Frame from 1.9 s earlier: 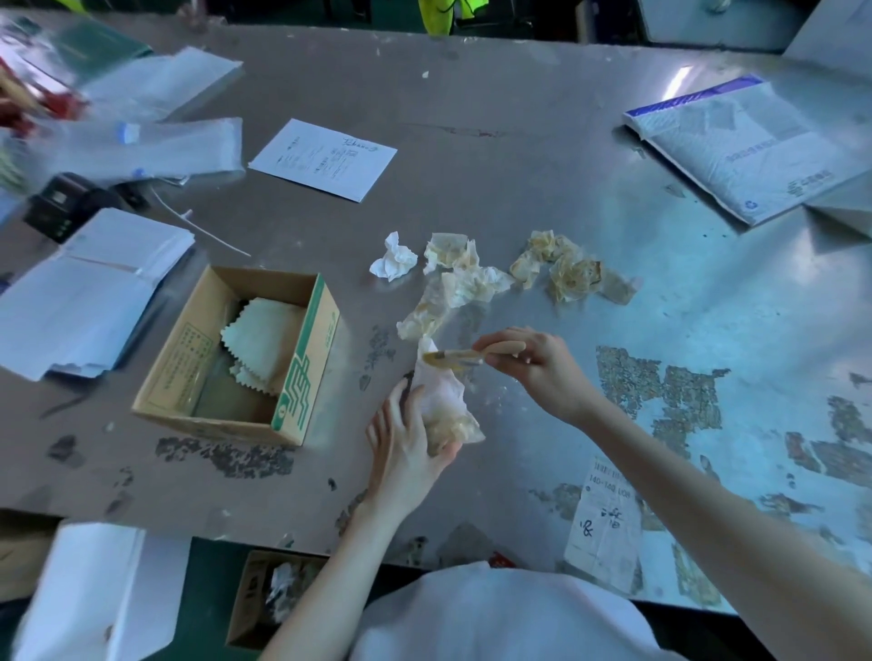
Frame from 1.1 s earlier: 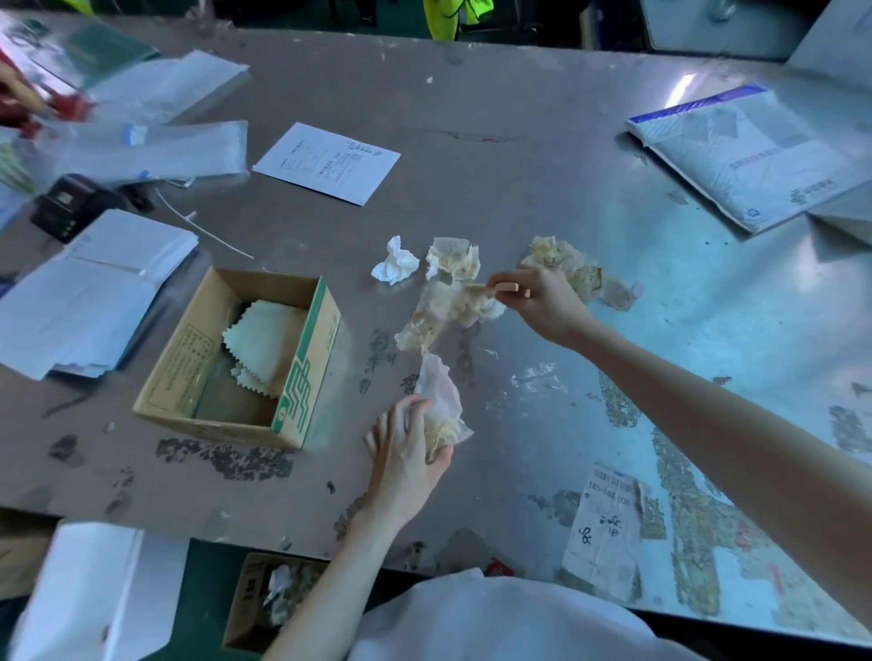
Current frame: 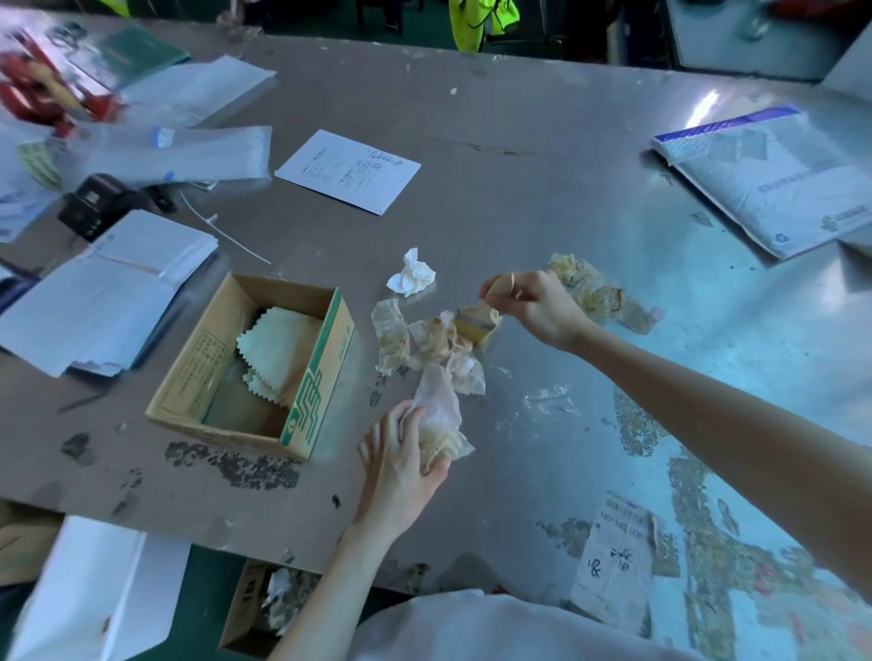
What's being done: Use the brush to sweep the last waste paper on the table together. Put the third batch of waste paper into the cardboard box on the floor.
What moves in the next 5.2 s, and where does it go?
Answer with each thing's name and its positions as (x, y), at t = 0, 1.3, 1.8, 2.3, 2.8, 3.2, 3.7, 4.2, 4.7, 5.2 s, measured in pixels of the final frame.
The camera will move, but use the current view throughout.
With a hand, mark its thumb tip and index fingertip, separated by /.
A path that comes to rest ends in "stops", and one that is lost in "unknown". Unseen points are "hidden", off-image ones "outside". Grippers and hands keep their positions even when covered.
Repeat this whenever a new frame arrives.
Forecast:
wooden-handled brush: (490, 305) (484, 371) (494, 416) (506, 415) (457, 486) (313, 591) outside (214, 656) (261, 599) (248, 599)
bunch of white and tan waste paper: (441, 416) (447, 403) (440, 405) (437, 396) (381, 461) (283, 552) outside (237, 650) (278, 613) (288, 605)
left hand: (444, 460)/(425, 415) (444, 463)/(427, 422) (446, 459)/(432, 420) (447, 452)/(430, 422) (410, 528)/(384, 509) (299, 644)/(259, 628) outside outside (262, 638)/(251, 641) (241, 657)/(244, 648)
right hand: (494, 305)/(500, 314) (507, 381)/(497, 374) (504, 416)/(494, 415) (527, 407)/(514, 410) (485, 474)/(469, 478) (335, 565)/(324, 576) outside (223, 632)/(215, 642) (267, 583)/(260, 591) (254, 581)/(246, 590)

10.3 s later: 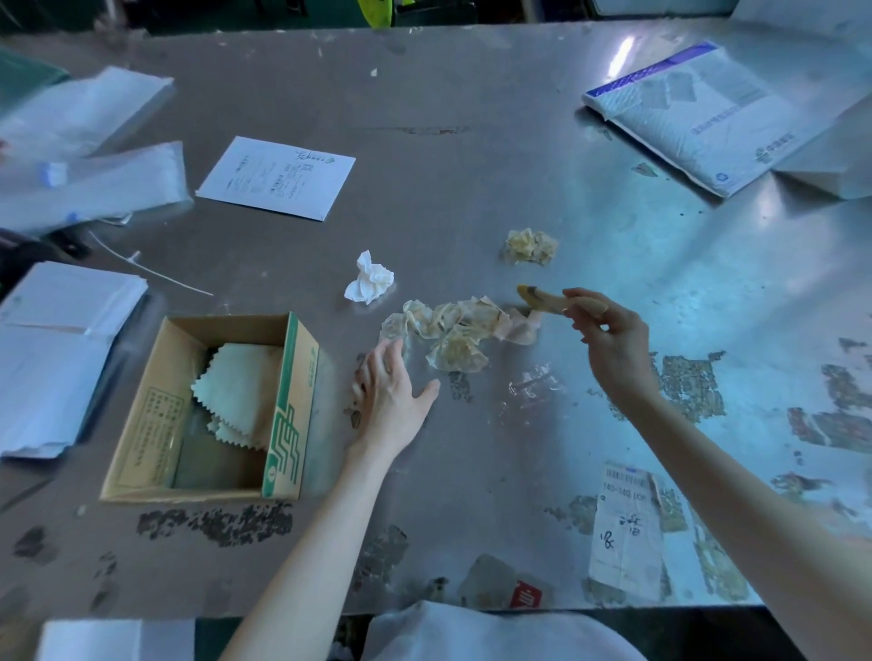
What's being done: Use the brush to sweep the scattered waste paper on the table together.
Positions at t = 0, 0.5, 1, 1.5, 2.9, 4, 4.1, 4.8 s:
wooden-handled brush: (559, 303) (487, 350) (521, 343) (547, 256) (472, 309) (452, 344) (450, 342) (445, 354)
bunch of crumpled tan waste paper: (463, 331) (429, 353) (431, 350) (426, 348) (421, 346) (417, 349) (417, 351) (400, 369)
long translucent tan scrap: (394, 333) (384, 335) (384, 335) (388, 335) (376, 337) (378, 333) (374, 334) hidden
small crumpled tan scrap: (530, 247) (530, 247) (530, 247) (530, 247) (427, 325) (414, 323) stops
left hand: (434, 380)/(396, 340) (440, 387)/(390, 330) (466, 405)/(406, 337) (449, 392)/(411, 348) (445, 393)/(406, 350) (438, 398)/(404, 350) (435, 397)/(402, 350) (417, 410)/(374, 367)
right hand: (575, 309)/(562, 297) (512, 359)/(499, 356) (549, 339)/(536, 333) (568, 259)/(557, 253) (493, 300)/(483, 298) (471, 340)/(463, 343) stops

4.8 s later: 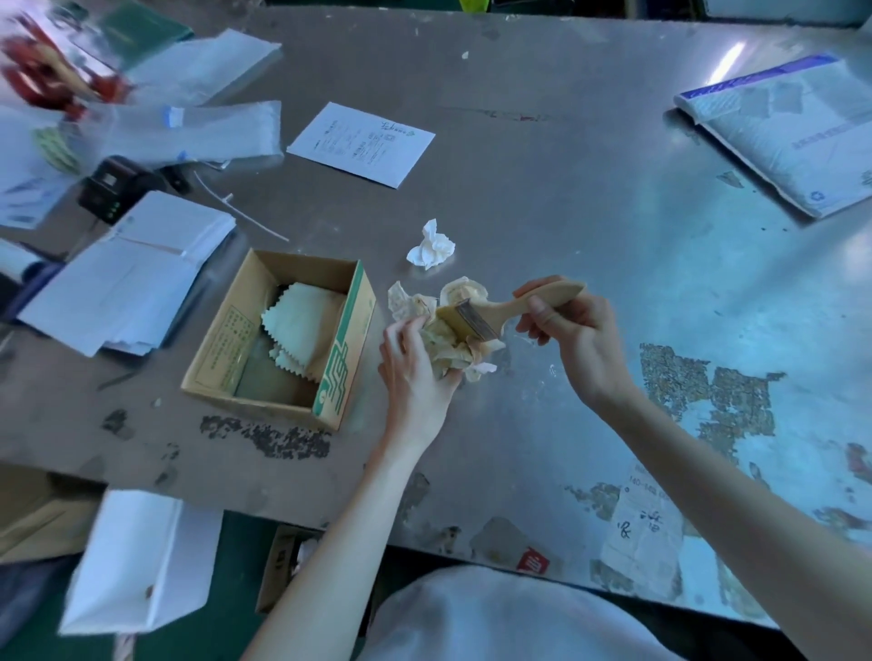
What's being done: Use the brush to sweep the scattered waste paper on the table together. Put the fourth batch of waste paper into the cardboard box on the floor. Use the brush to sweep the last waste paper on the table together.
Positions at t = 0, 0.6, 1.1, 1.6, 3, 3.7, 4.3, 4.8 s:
wooden-handled brush: (499, 312) (429, 454) (190, 612) (191, 634) (249, 609) (172, 637) (436, 459) (574, 352)
bunch of crumpled tan waste paper: (447, 334) (388, 490) (184, 654) outside (313, 586) stops
left hand: (459, 370)/(427, 322) (421, 504)/(370, 465) (245, 646)/(174, 629) outside outside/(258, 654) (193, 649)/(186, 619) (379, 500)/(375, 475) (470, 382)/(464, 364)
right hand: (530, 303)/(516, 305) (454, 432)/(443, 439) (206, 579)/(206, 588) (202, 608)/(189, 618) (250, 597)/(253, 602) (179, 623)/(183, 631) (446, 459)/(445, 465) (586, 358)/(582, 363)

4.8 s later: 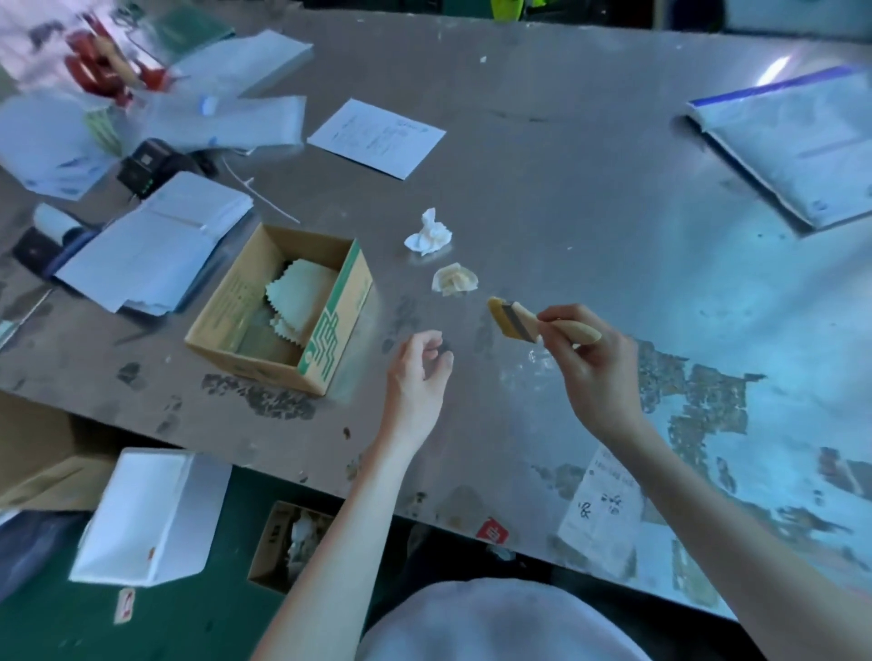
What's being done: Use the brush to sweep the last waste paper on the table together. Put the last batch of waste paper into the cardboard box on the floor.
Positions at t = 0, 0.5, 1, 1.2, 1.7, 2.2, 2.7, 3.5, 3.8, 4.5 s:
wooden-handled brush: (534, 324) (501, 221) (453, 213) (460, 226) (497, 241) (492, 262) (474, 301) (281, 490) (205, 557) (253, 549)
crumpled white paper ball: (428, 236) (428, 236) (427, 235) (429, 255) (437, 277) (446, 279) (418, 316) (254, 500) (187, 575) (247, 566)
small crumpled tan scrap: (455, 279) (456, 277) (459, 285) (454, 288) (453, 296) (450, 295) (425, 333) (274, 513) (212, 582) (266, 565)
left hand: (445, 353)/(442, 337) (453, 287)/(440, 268) (463, 281)/(420, 240) (456, 281)/(416, 247) (451, 298)/(432, 268) (451, 299)/(443, 283) (430, 337)/(417, 327) (282, 511)/(260, 495) (214, 581)/(198, 569) (269, 567)/(255, 562)
right hand: (545, 330)/(540, 335) (508, 222)/(503, 223) (467, 220)/(458, 215) (476, 231)/(466, 228) (512, 229)/(506, 237) (513, 255)/(503, 260) (495, 286)/(488, 294) (295, 466)/(289, 476) (216, 540)/(209, 553) (257, 541)/(252, 546)

